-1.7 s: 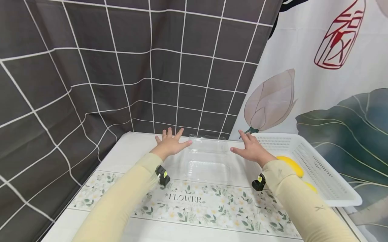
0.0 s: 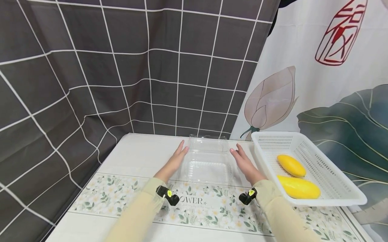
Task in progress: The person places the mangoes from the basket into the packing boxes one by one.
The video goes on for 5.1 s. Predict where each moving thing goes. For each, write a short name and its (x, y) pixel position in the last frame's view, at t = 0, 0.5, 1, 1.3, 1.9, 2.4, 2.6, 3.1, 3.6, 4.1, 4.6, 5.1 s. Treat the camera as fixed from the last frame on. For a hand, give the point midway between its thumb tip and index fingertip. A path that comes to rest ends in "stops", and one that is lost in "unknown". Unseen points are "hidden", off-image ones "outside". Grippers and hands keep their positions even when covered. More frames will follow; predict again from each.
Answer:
left hand: (187, 143) (185, 150) (187, 156) stops
right hand: (238, 146) (238, 153) (237, 158) (236, 159) (233, 159) (234, 158) (237, 156) (244, 136) (257, 123) (278, 120) (286, 139) (288, 160)

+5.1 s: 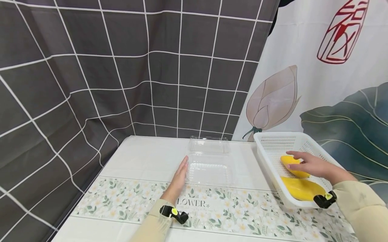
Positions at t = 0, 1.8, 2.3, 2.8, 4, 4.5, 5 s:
large yellow mango: (303, 189) hidden (307, 190) (311, 188) (267, 162) (246, 161) (230, 164)

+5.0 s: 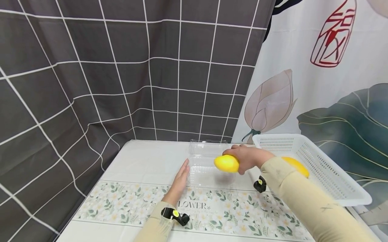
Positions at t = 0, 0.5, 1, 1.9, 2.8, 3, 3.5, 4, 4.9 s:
large yellow mango: (229, 163) (220, 169) (216, 174) (213, 177) (213, 179) (213, 179) (214, 178) (215, 176) (217, 174)
right hand: (235, 166) (227, 171) (223, 175) (218, 179) (218, 180) (218, 180) (219, 180) (219, 173) (239, 150)

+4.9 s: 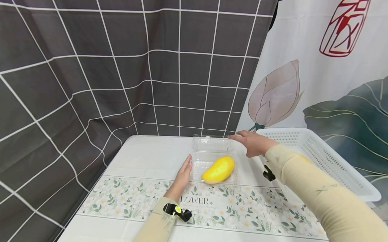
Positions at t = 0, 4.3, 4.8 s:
small yellow mango: (304, 159) hidden (288, 151)

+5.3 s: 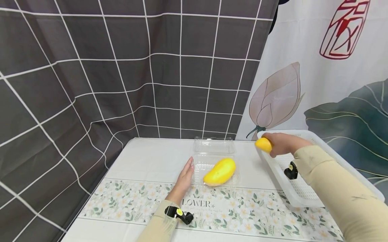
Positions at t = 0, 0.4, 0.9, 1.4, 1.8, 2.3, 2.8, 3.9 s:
small yellow mango: (267, 145) (246, 146) (228, 150) (215, 155) (205, 160) (204, 165) (201, 167) (201, 173)
right hand: (269, 149) (250, 150) (232, 153) (218, 159) (208, 164) (206, 168) (203, 171) (201, 175)

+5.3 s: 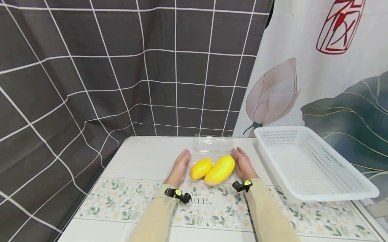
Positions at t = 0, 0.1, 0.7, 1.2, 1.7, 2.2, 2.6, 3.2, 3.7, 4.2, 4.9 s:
clear plastic clamshell box: (213, 163) (213, 163) (211, 160) (212, 161) (211, 164) (212, 168) (213, 169) (213, 171) (213, 171) (212, 171) (213, 166)
left hand: (190, 152) (192, 152) (193, 151) (191, 148) (187, 149) (186, 153) (187, 155) (190, 160) (197, 167) (198, 170) (198, 165)
right hand: (239, 149) (238, 150) (235, 149) (239, 145) (242, 147) (243, 149) (242, 151) (239, 157) (237, 165) (236, 169) (236, 166)

